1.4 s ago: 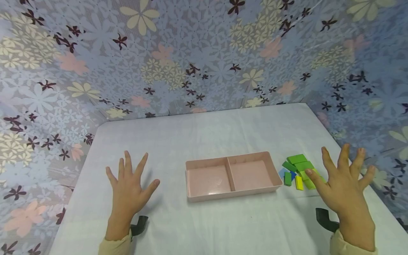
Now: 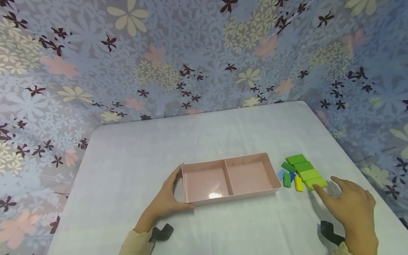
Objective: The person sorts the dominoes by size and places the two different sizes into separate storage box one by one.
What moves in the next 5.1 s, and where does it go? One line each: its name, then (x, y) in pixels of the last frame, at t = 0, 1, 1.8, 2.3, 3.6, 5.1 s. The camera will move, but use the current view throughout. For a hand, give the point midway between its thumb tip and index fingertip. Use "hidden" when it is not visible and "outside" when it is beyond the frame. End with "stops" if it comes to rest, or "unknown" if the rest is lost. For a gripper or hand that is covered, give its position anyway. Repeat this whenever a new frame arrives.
light green large domino: (316, 183) (316, 183) (315, 184) (316, 184) (317, 181) (306, 175)
right hand: (328, 182) (319, 182) (318, 183) (321, 183) (321, 180) (310, 177)

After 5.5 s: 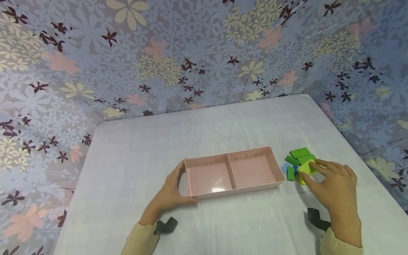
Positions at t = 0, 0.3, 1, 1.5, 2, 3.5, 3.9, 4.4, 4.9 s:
light green large domino: (307, 167) (304, 167) (301, 166) (296, 164) (292, 163) (266, 156) (259, 158) (251, 161) (242, 162)
right hand: (311, 169) (309, 168) (304, 167) (301, 168) (295, 166) (269, 163) (263, 164) (254, 165) (245, 168)

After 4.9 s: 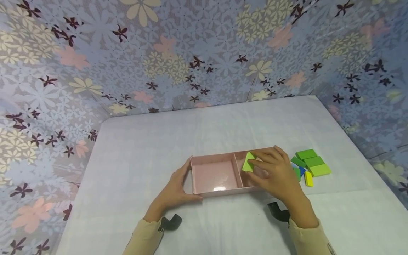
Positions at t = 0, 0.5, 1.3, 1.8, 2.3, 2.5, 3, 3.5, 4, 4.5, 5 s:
light green large domino: (249, 162) (241, 166) (229, 169) (217, 173) (213, 173) (210, 174) (206, 175) (203, 176) (202, 178) stops
right hand: (252, 168) (245, 170) (233, 175) (222, 179) (216, 179) (213, 179) (210, 180) (208, 182) (206, 183) (207, 186) (206, 187)

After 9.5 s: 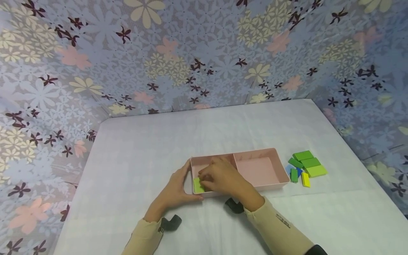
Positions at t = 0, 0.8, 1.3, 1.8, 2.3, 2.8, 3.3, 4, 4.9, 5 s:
right hand: (206, 182) (213, 175) (218, 172) (229, 167) (237, 166) (245, 166) (258, 163) (271, 161) (284, 159) (286, 159)

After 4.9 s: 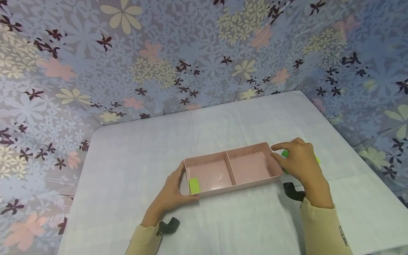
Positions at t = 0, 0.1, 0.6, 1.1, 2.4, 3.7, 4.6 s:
light green large domino: (317, 160) (317, 160) (317, 160) (317, 160) (317, 160) (309, 156) (302, 145)
right hand: (276, 152) (278, 152) (287, 154) (299, 155) (310, 159) (313, 160) (304, 152)

